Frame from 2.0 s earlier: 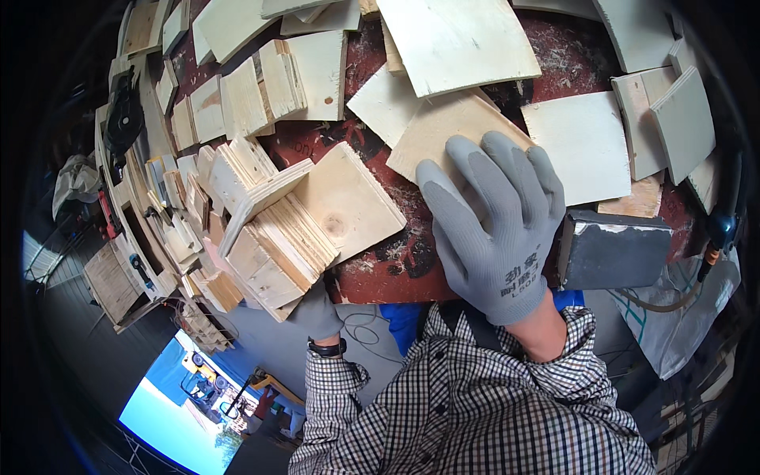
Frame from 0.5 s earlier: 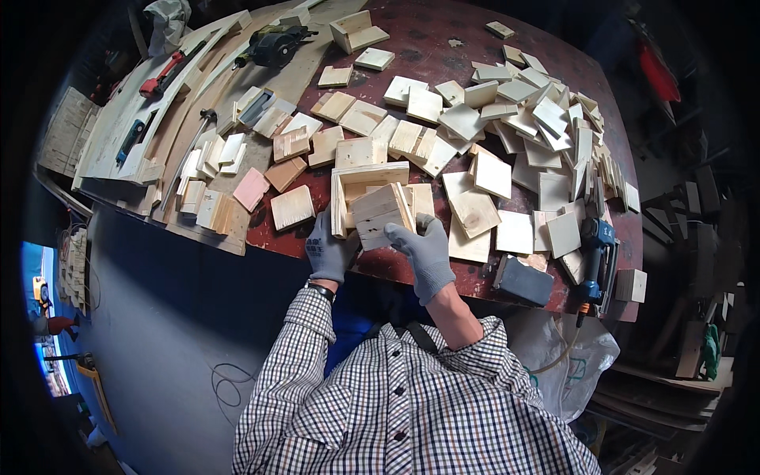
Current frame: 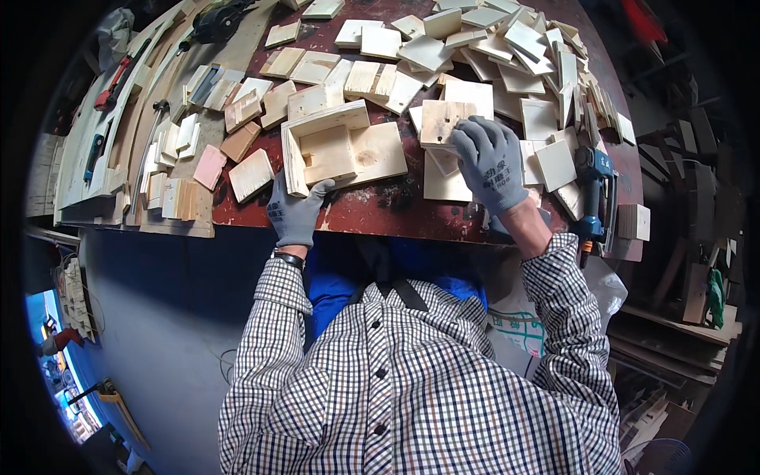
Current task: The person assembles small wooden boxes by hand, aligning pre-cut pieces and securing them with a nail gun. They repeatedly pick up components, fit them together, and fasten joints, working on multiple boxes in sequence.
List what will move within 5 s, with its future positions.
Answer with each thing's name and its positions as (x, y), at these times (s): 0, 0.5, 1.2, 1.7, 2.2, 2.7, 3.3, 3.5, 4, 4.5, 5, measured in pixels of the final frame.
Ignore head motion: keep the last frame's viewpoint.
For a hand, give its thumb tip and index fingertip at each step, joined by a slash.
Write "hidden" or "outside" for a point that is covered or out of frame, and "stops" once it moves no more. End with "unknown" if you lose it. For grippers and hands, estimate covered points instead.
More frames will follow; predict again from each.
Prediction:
pinkish wood block with dark holes: (446, 122) (431, 129) (435, 135) (440, 138) (402, 203) (402, 215) (453, 160) (471, 123) (466, 137) stops
wood block with striped grain: (444, 142) hidden hidden (450, 148) (407, 223) (401, 229) (447, 184) (463, 143) (448, 144) stops
left hand: (331, 182)/(295, 167) (309, 185)/(282, 174) (315, 188)/(282, 174) (326, 185)/(291, 171) (331, 184)/(294, 169) (331, 182)/(294, 167) (333, 184)/(295, 170) (330, 184)/(292, 169) (330, 185)/(293, 168) (327, 185)/(290, 170) (322, 185)/(288, 173)
right hand: (458, 149)/(454, 135) (449, 149)/(438, 133) (457, 157)/(437, 137) (468, 154)/(449, 138) (442, 237)/(419, 190) (422, 243)/(411, 195) (471, 195)/(455, 170) (481, 156)/(469, 129) (475, 178)/(465, 148) (532, 227)/(543, 202) (579, 189)/(601, 183)

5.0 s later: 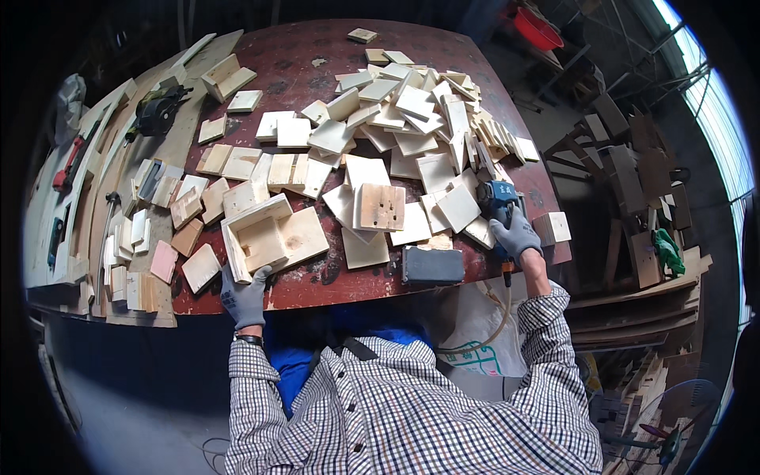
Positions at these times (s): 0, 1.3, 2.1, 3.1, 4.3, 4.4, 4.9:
blue pneumatic nail gun: (502, 214) (312, 238) (312, 224) (293, 254) (418, 309) (449, 308) (481, 310)
left hand: (269, 267)/(238, 258) (281, 260)/(247, 244) (281, 257)/(248, 241) (278, 265)/(247, 243) (277, 263)/(241, 248) (269, 267)/(230, 254) (360, 271)/(365, 231)
right hand: (495, 221)/(515, 209) (304, 267)/(311, 262) (304, 240)/(311, 239) (291, 278)/(301, 274) (402, 337)/(401, 320) (431, 335)/(433, 316) (460, 330)/(465, 319)

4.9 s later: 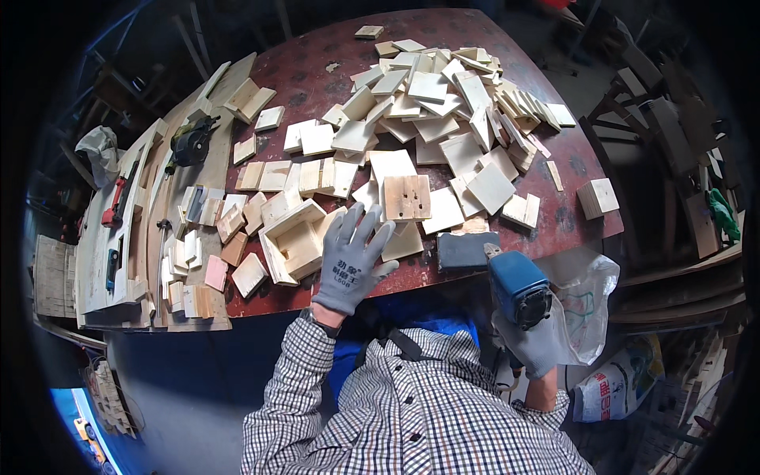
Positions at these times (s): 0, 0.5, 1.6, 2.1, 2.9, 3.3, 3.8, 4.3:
blue pneumatic nail gun: (518, 294) (519, 295) (519, 287) (510, 288) (502, 289) (484, 286) (345, 245) (336, 234)
pinkish wood block with dark holes: (406, 197) (412, 193) (327, 216) (303, 250) (295, 246) stops
left hand: (391, 265)/(387, 224) (412, 218)/(416, 182) (310, 235)/(332, 205) (287, 268)/(321, 252) (308, 281)/(265, 283) (313, 267)/(277, 247) stops
right hand: (495, 317)/(501, 305) (502, 319)/(508, 304) (499, 314)/(507, 300) (490, 316)/(497, 292) (485, 316)/(490, 297) (472, 317)/(471, 303) (333, 268)/(346, 260) (327, 253)/(333, 250)

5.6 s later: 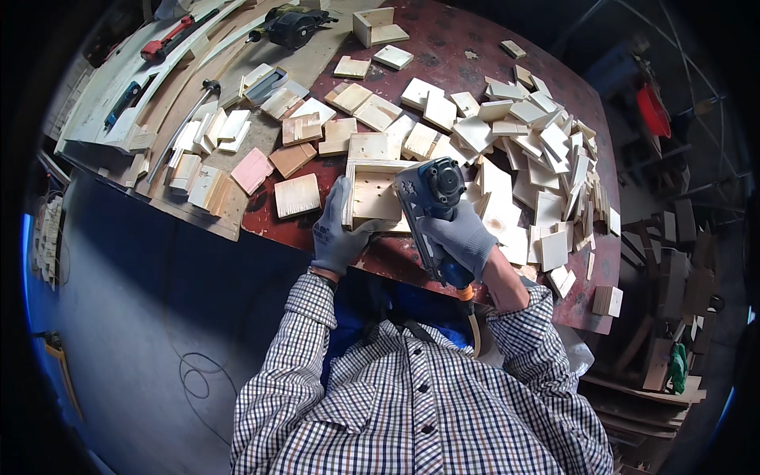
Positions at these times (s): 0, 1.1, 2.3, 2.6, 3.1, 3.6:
blue pneumatic nail gun: (433, 211) (409, 234) (535, 347) (535, 340) (535, 342) (536, 349)
thin plain plywood square: (374, 146) (374, 146) (446, 146) (367, 179) (385, 181) (476, 232)
left hand: (378, 223)/(341, 181) (369, 219)/(333, 178) (445, 139)/(438, 124) (367, 159)/(361, 151) (384, 161)/(380, 152) (483, 214)/(479, 209)
right hand: (421, 223)/(416, 220) (405, 263)/(407, 264) (512, 360)/(517, 347) (513, 356)/(516, 345) (512, 358)/(518, 343) (514, 366)/(520, 352)

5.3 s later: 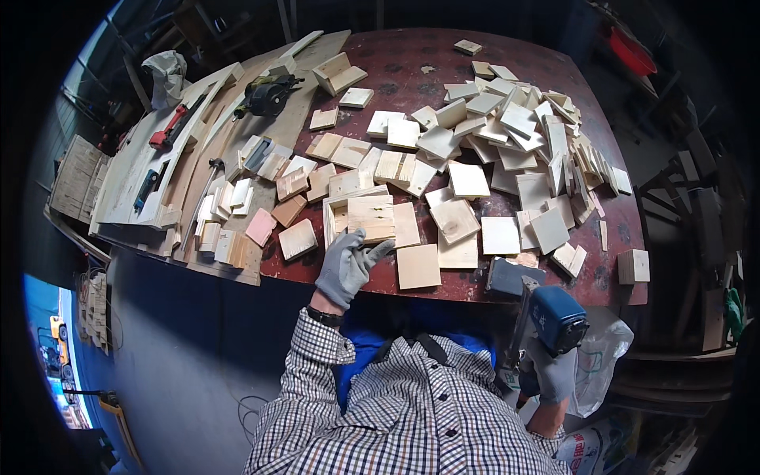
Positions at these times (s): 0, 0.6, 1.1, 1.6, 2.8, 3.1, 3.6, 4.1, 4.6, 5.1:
blue pneumatic nail gun: (551, 323) (553, 325) (550, 321) (527, 309) (490, 275) (499, 279) (511, 286) (514, 290) (511, 285) (494, 278)
wood block with striped grain: (370, 218) (352, 225) (353, 223) (355, 222) (364, 227) (364, 223) (365, 226) (353, 220) stops
left hand: (357, 237)/(370, 227) (359, 245)/(378, 260) (362, 247)/(343, 219) (364, 247)/(344, 218) (370, 255)/(355, 239) (382, 244)/(358, 234) (381, 253)/(369, 225) (358, 249)/(325, 203) (355, 241)/(344, 214) (363, 241)/(343, 213)
right hand: (528, 343)/(532, 335) (530, 344)/(535, 338) (526, 343)/(530, 335) (504, 339)/(507, 324) (472, 307)/(475, 295) (478, 308)/(481, 297) (490, 316)/(492, 302) (492, 319)/(495, 296) (487, 315)/(488, 295) (476, 308)/(477, 295)

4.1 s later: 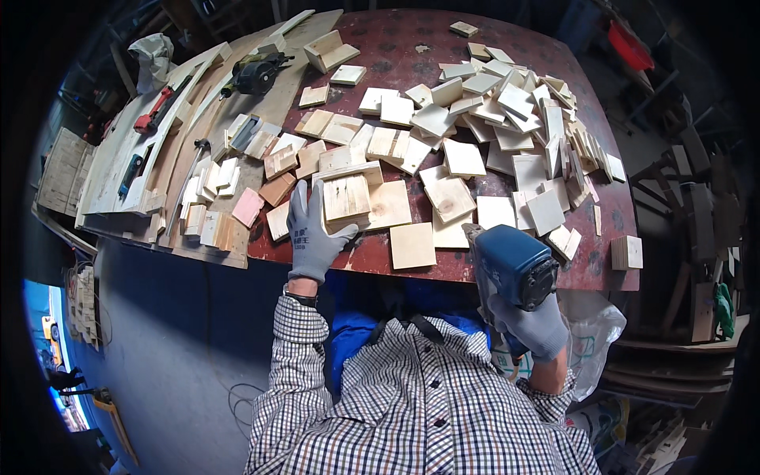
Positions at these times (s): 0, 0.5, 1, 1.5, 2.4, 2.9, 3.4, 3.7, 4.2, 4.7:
blue pneumatic nail gun: (515, 272) (512, 267) (496, 258) (398, 194) (395, 191) (399, 190) (375, 209) (373, 212) (388, 214) (524, 277)
left hand: (350, 229)/(317, 180) (347, 220)/(336, 191) (355, 220)/(335, 191) (355, 212)/(315, 186) (363, 217)/(317, 195) (364, 219)/(319, 197) (358, 216)/(318, 195) (359, 217)/(318, 196) (355, 214)/(310, 190) (432, 284)/(433, 243)
right hand: (493, 301)/(495, 277) (488, 297)/(489, 277) (478, 290)/(477, 276) (389, 215)/(396, 213) (388, 210)/(391, 208) (393, 208)/(397, 207) (373, 230)/(377, 228) (371, 233)/(374, 231) (382, 234)/(384, 233) (500, 305)/(502, 285)

